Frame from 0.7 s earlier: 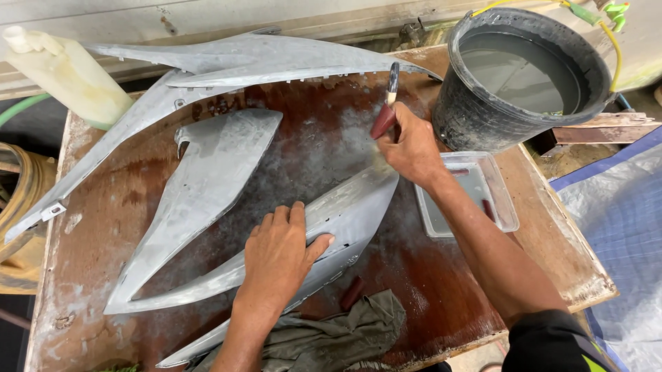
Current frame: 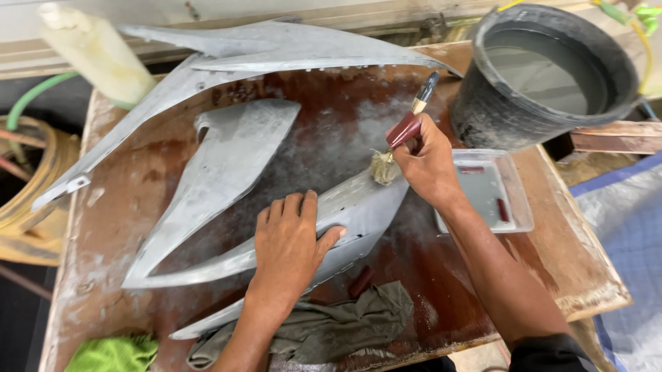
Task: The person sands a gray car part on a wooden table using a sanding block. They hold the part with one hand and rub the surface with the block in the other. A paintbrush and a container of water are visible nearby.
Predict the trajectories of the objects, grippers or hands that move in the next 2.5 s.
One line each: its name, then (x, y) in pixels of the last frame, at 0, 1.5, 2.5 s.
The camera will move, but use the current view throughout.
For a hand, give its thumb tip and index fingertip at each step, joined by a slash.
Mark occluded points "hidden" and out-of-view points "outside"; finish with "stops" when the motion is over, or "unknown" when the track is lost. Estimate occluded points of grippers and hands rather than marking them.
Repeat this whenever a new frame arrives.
paintbrush with dark handle: (408, 126) (328, 188) (490, 187)
dark red sanding block: (403, 131) (332, 193) (486, 184)
forked gray plastic body panel: (329, 225) (290, 250) (319, 226)
left hand: (342, 229)/(310, 197) (153, 262)/(109, 251) (327, 227)/(289, 197)
right hand: (397, 150)/(396, 139) (322, 207)/(317, 196) (481, 202)/(480, 193)

